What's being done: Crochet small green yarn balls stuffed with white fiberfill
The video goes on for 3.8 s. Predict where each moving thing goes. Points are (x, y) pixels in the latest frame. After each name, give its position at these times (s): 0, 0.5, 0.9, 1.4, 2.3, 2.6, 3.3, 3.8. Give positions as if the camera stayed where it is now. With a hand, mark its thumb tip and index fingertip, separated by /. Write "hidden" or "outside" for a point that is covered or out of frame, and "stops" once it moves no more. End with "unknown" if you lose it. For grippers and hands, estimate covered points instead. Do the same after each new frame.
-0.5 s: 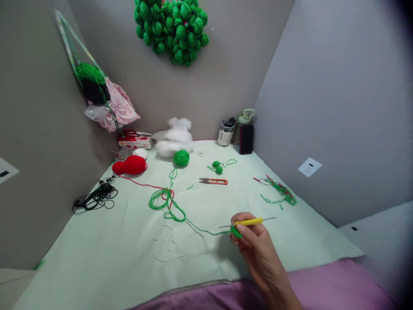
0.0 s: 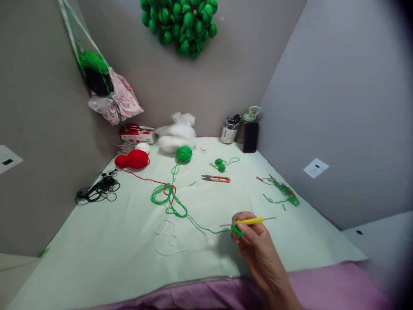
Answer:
yellow-handled crochet hook: (250, 221) (248, 222) (254, 220) (252, 221) (260, 249) (249, 264) (247, 228) (250, 236)
small green crochet piece: (237, 231) (236, 230) (239, 228) (235, 230) (227, 235) (220, 232) (212, 228) (217, 235)
loose green yarn strand: (183, 214) (183, 214) (183, 214) (178, 207) (180, 214) (188, 215) (184, 214) (184, 218)
right hand: (237, 222)/(238, 222) (236, 221)/(237, 219) (239, 220)/(241, 218) (235, 220)/(237, 219) (232, 234)/(232, 229) (227, 238)/(223, 232) (229, 224)/(222, 220) (224, 231)/(220, 229)

